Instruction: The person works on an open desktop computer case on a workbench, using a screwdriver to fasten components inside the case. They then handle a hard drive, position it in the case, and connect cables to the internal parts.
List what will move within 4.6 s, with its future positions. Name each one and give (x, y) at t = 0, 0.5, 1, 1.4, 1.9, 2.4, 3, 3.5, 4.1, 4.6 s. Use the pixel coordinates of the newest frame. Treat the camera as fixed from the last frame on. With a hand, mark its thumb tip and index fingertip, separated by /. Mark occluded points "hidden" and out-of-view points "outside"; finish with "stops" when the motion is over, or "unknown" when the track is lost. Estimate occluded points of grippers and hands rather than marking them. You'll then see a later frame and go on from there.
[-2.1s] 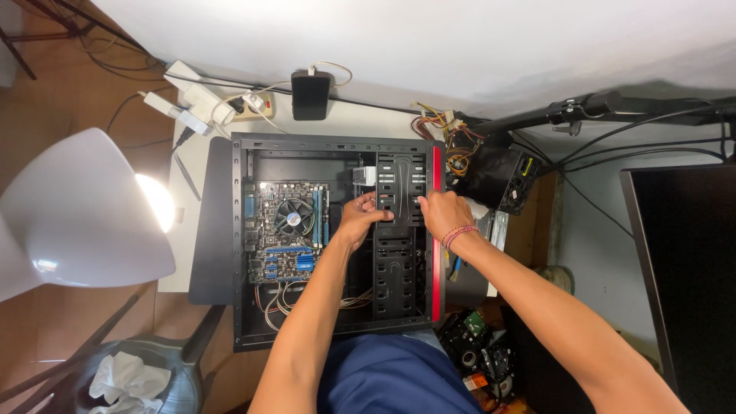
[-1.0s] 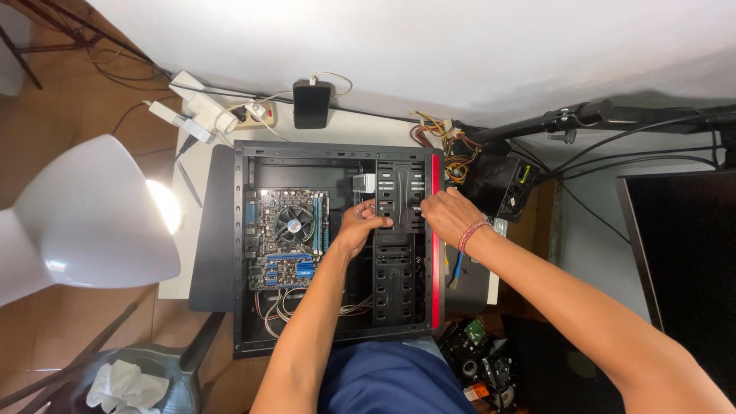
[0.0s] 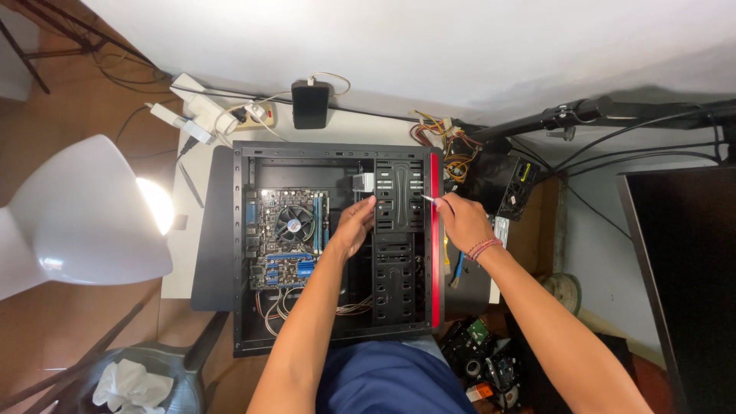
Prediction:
small blue-handled screwdriver: (436, 201) (447, 207) (451, 212) (445, 241) (440, 261) (411, 275) (465, 270) (459, 258) (469, 256) (461, 268)
left hand: (371, 199)/(380, 199) (372, 198)/(382, 201) (369, 197)/(375, 197) (364, 196)/(372, 192) (358, 206)/(368, 202) (322, 261)/(329, 257) (437, 283)/(436, 275) (466, 287)/(465, 278) (457, 303)/(456, 292) (430, 308)/(431, 297)
right hand: (438, 201)/(442, 206) (455, 208)/(451, 215) (462, 214)/(456, 222) (459, 244)/(450, 248) (447, 273)/(453, 265) (424, 298)/(439, 267) (487, 287)/(497, 266) (478, 268)/(479, 263) (490, 269)/(493, 258) (451, 307)/(453, 306)

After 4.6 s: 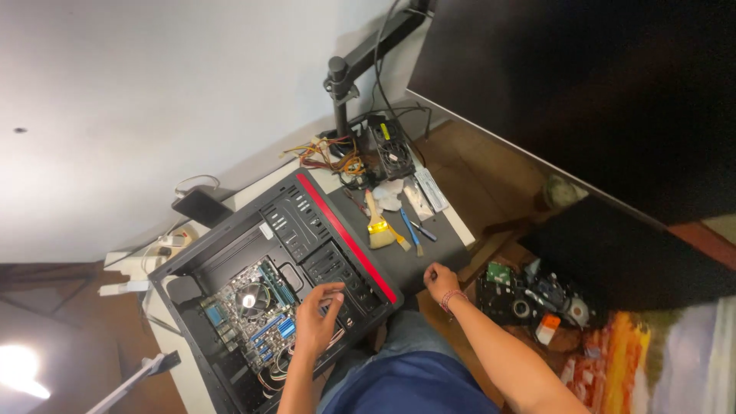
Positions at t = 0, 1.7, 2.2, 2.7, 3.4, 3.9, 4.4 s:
left hand: (339, 298)/(340, 288) (329, 371)/(330, 367) (342, 373)/(343, 370) (342, 371)/(343, 369) (340, 362)/(341, 360) (345, 362)/(346, 363) (346, 355)/(347, 358)

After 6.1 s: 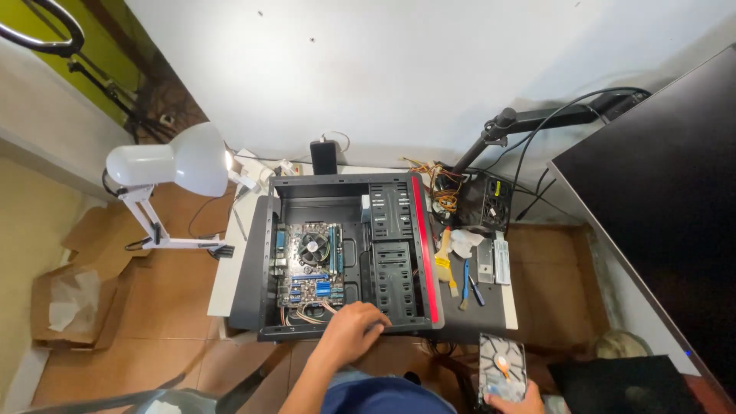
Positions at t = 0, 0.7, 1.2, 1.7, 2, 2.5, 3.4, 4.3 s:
hard drive with silver top and blue circuit board: (503, 368) (393, 267) (387, 245) (384, 240) stops
left hand: (380, 328)/(385, 324) (375, 275)/(366, 257) (381, 248)/(367, 230) (382, 245)/(365, 228) (381, 242)/(365, 228) (360, 260)/(358, 250) (363, 268)/(366, 264) (384, 259)/(373, 256)
right hand: (486, 409)/(508, 383) (377, 291)/(406, 262) (379, 264)/(411, 232) (380, 255)/(411, 223) (380, 255)/(411, 224) (400, 278)/(403, 264) (397, 311)/(397, 305) (427, 263)/(421, 269)

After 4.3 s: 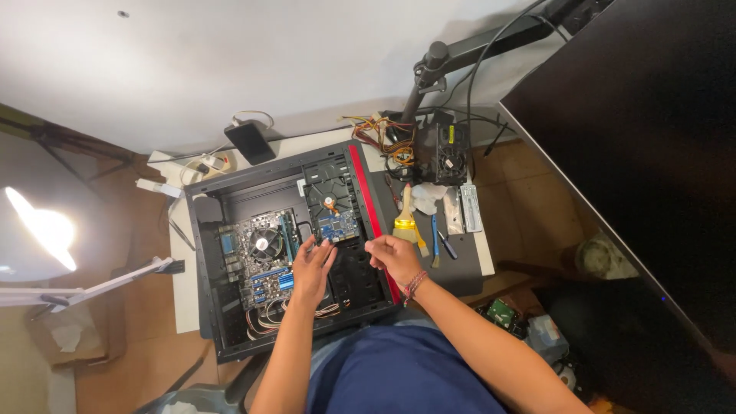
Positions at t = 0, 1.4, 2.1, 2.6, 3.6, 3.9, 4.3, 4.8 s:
small blue-handled screwdriver: (447, 246) (469, 231) (493, 222) (485, 234) (396, 220) (341, 254) (336, 251) (314, 247)
hard drive with silver top and blue circuit board: (332, 209) (328, 213) (329, 211) (321, 215) (305, 276) (314, 289) (311, 290) (304, 288)
left hand: (324, 244)/(316, 237) (320, 240)/(316, 239) (321, 237)/(317, 236) (316, 241)/(308, 240) (292, 306)/(283, 299) (299, 325)/(286, 319) (301, 330)/(286, 323) (303, 341)/(266, 292)
right hand: (372, 244)/(368, 249) (467, 237)/(471, 232) (497, 212)/(493, 218) (490, 222)/(483, 229) (387, 224)/(382, 223) (324, 271)/(317, 258) (326, 262)/(319, 259) (316, 274)/(291, 254)

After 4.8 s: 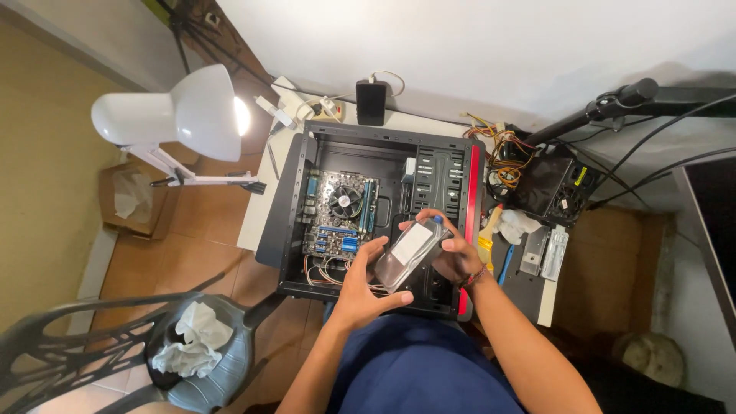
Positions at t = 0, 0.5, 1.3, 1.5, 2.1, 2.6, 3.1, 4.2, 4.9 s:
small blue-handled screwdriver: (437, 220) (419, 199) (427, 206) (425, 209) hidden hidden hidden (474, 250) (504, 272)
hard drive with silver top and blue circuit board: (409, 253) (388, 229) (384, 227) (384, 230) (390, 229) (385, 234) (382, 237) (364, 220) (380, 226)
left hand: (410, 297)/(383, 240) (372, 275)/(385, 209) (349, 273)/(374, 202) (344, 274)/(368, 202) (343, 250)/(357, 202) (337, 263)/(354, 211) (335, 275)/(357, 222) (347, 237)/(354, 225) (364, 237)/(360, 223)
right hand: (446, 243)/(419, 216) (390, 255)/(400, 186) (414, 237)/(414, 190) (420, 235)/(412, 193) (441, 224)/(398, 201) (434, 228)/(391, 203) (431, 235)/(401, 208) (484, 234)/(475, 224) (520, 261)/(507, 248)

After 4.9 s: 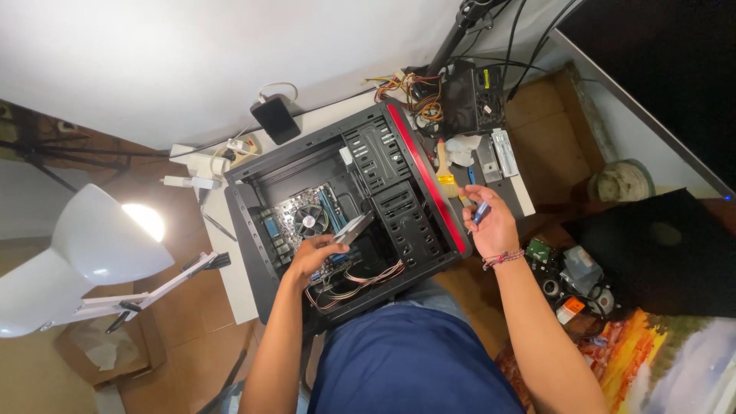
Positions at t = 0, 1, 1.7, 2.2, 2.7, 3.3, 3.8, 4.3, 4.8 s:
small blue-handled screwdriver: (480, 212) (488, 208) (480, 212) (479, 215) (475, 214) (466, 214) (461, 218) stops
hard drive with silver top and blue circuit board: (351, 231) (360, 224) (372, 252) (374, 255) (373, 252) stops
left hand: (344, 251)/(331, 238) (360, 239)/(347, 225) (366, 267)/(354, 239) (363, 271)/(357, 243) (359, 268)/(358, 242) (356, 266)/(359, 240) (357, 264)/(362, 239) (366, 250)/(360, 236) (358, 242)/(360, 238)
right hand: (488, 194)/(470, 189) (494, 191)/(477, 188) (484, 195)/(467, 192) (484, 197)/(467, 195) (480, 196)/(463, 193) (464, 197)/(452, 196) (457, 201)/(446, 200) stops

